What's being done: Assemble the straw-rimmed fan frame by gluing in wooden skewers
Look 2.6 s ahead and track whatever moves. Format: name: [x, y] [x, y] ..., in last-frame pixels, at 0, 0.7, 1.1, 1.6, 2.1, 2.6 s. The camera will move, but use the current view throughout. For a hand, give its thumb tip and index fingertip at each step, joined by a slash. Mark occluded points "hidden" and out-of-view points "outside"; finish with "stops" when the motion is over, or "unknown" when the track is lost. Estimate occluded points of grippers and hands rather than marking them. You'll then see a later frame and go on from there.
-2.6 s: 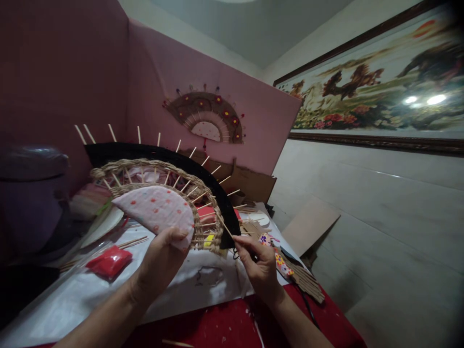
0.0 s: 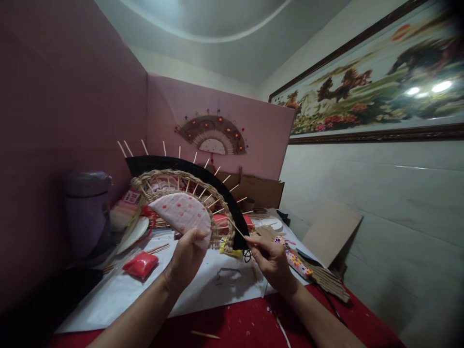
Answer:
wooden skewer: [244, 237] [244, 236] [243, 236] [245, 237] [257, 228] [274, 235]
right hand: [250, 246]/[243, 240] [250, 246]/[243, 240] [250, 246]/[243, 240] [251, 245]/[244, 240] [260, 240]/[256, 236] [270, 235]/[262, 231]

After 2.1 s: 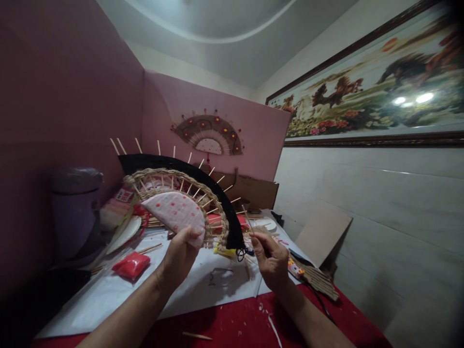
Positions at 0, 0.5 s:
wooden skewer: [251, 228] [268, 235]
right hand: [254, 241]/[250, 236] [264, 235]/[256, 231]

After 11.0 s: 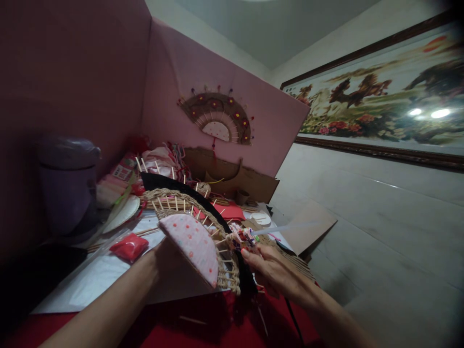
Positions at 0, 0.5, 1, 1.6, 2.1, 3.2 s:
straw-rimmed fan frame with black band: hidden hidden hidden [202, 225] [200, 225] [187, 216]
floral-patterned hot glue gun: [246, 241] [248, 240] [246, 242] [246, 240] [249, 239] [270, 239]
right hand: [240, 248]/[255, 264] [244, 248]/[256, 260] [242, 252]/[256, 264] [240, 249]/[257, 264] [246, 244]/[253, 260] [272, 253]/[269, 239]

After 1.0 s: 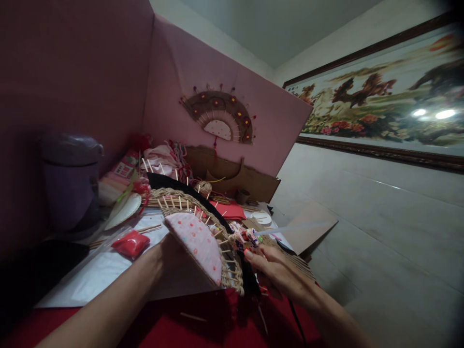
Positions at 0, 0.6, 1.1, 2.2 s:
straw-rimmed fan frame with black band: hidden [203, 223] [201, 223] [188, 214]
floral-patterned hot glue gun: [247, 241] [248, 239] [251, 238] [270, 239]
right hand: [243, 250]/[257, 263] [242, 248]/[258, 263] [247, 242]/[254, 259] [272, 252]/[270, 238]

